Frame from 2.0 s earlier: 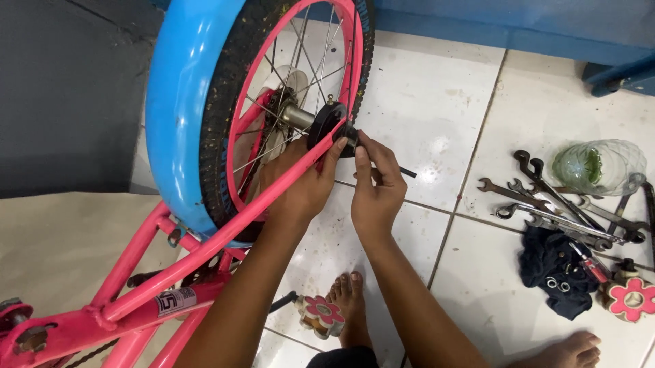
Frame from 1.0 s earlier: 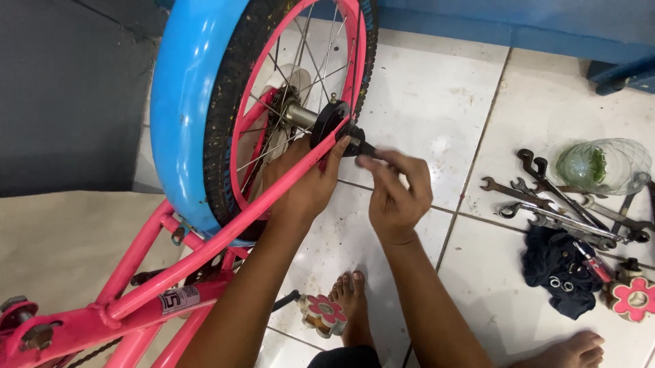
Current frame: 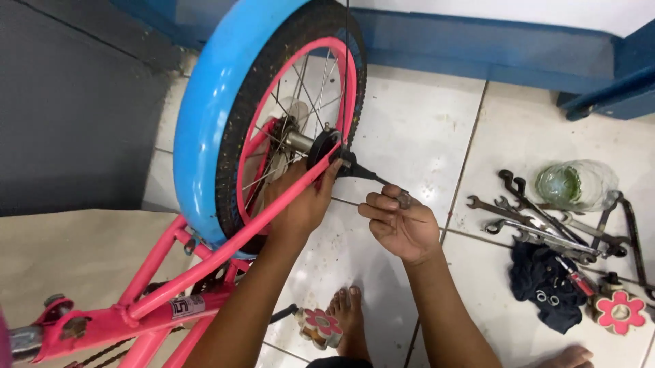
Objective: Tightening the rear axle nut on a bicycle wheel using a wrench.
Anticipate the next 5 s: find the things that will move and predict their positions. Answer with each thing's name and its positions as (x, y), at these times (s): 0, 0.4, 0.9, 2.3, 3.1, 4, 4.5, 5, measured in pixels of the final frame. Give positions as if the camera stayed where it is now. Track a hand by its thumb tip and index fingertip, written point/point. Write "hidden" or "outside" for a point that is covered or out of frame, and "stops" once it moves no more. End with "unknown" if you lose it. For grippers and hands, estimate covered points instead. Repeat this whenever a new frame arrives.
flat metal washer: (405, 199) (397, 192) (360, 162) hidden hidden (342, 161) stops
right hand: (395, 201)/(397, 190) (384, 197)/(386, 185) (367, 165)/(366, 156) (345, 169)/(345, 156) (350, 170)/(355, 153) (343, 168)/(348, 147) (341, 169)/(344, 158) (343, 166)/(346, 159)

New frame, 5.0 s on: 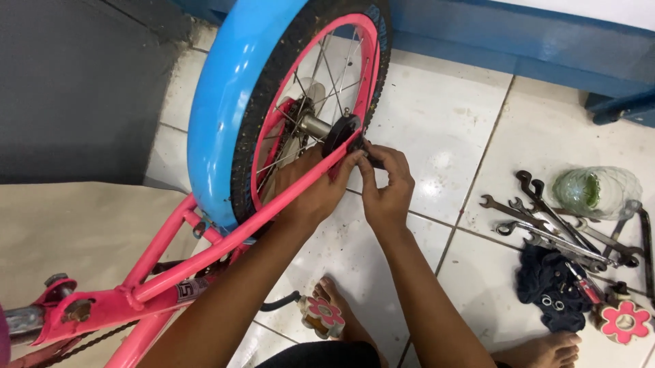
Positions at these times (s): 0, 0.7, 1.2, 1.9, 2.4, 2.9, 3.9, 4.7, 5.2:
left hand: (364, 151)/(331, 162) (363, 151)/(331, 166) (364, 150)/(332, 164) (365, 150)/(338, 160) (362, 148)/(335, 163) (361, 149)/(332, 163) (362, 153)/(335, 167) (370, 156)/(338, 126) (333, 144)/(303, 158)
right hand: (361, 156)/(366, 149) (361, 159)/(365, 146) (360, 154)/(372, 136) (363, 150)/(377, 129) (368, 161)/(396, 118) (373, 163)/(396, 125) (386, 182)/(403, 142) (529, 301)/(517, 275) (575, 319)/(573, 309)

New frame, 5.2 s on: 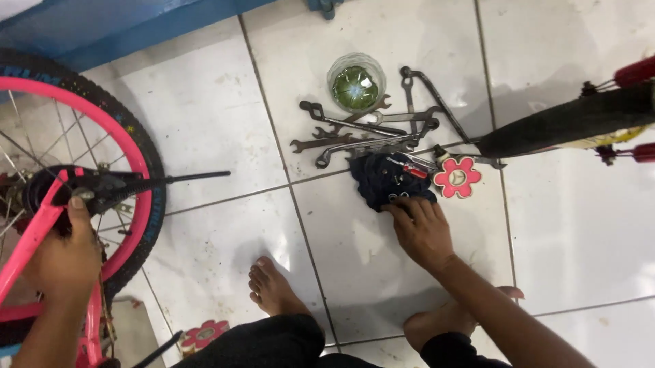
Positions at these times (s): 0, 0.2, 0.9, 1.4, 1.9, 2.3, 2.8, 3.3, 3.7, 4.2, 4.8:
small silver axle nut: (393, 197) (393, 197) (393, 197) (393, 197) (364, 197) (281, 214) (123, 224) (80, 205) (63, 210) (46, 207) (38, 216)
left hand: (73, 201)/(70, 226) (74, 202)/(56, 207) (80, 199)/(79, 194) (77, 203)/(76, 194) (73, 204)/(71, 198) (80, 206)/(25, 210) (72, 207)/(61, 237) (42, 213)/(31, 245) (40, 214)/(28, 243) (54, 212)/(47, 240) (46, 218)/(43, 243)
right hand: (397, 210)/(386, 204) (399, 210)/(387, 202) (403, 205)/(400, 197) (398, 204)/(387, 189) (363, 202)/(352, 189) (266, 221)/(257, 211) (104, 234)/(84, 226) (64, 217)/(74, 211) (56, 217)/(63, 222) (38, 206)/(57, 195) (51, 202)/(64, 200)

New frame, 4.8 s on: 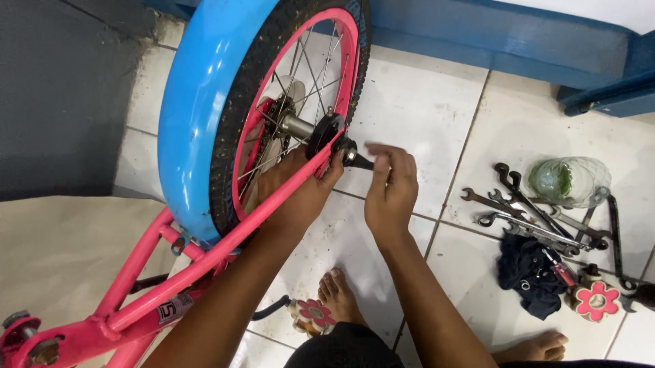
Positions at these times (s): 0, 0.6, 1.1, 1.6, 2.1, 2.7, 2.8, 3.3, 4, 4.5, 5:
right hand: (384, 152)/(368, 151) (401, 170)/(369, 167) (405, 167)/(374, 168) (367, 149)/(366, 143) (350, 157)/(356, 152) (356, 147)/(359, 140) (351, 159)/(355, 151) (345, 153)/(352, 151) (350, 152)/(352, 157) (354, 144)/(355, 147) (350, 154)/(356, 151)

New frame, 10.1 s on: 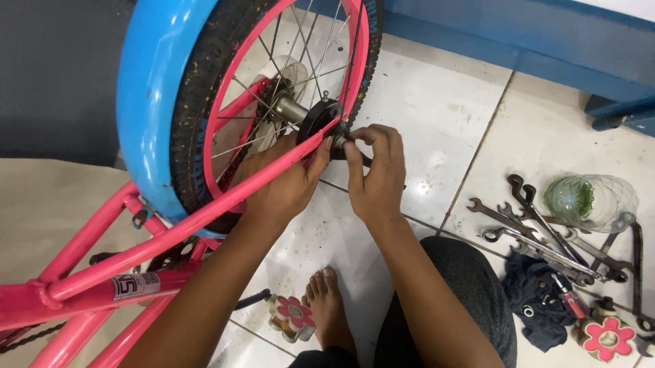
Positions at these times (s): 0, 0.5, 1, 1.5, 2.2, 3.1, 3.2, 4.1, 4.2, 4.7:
right hand: (350, 142)/(354, 138) (353, 139)/(361, 147) (353, 136)/(359, 142) (333, 146)/(351, 139) (338, 138)/(349, 147) (336, 141)/(349, 146) (335, 144)/(354, 132) (336, 145)/(350, 138) (339, 144)/(349, 143) (418, 196)/(435, 177)

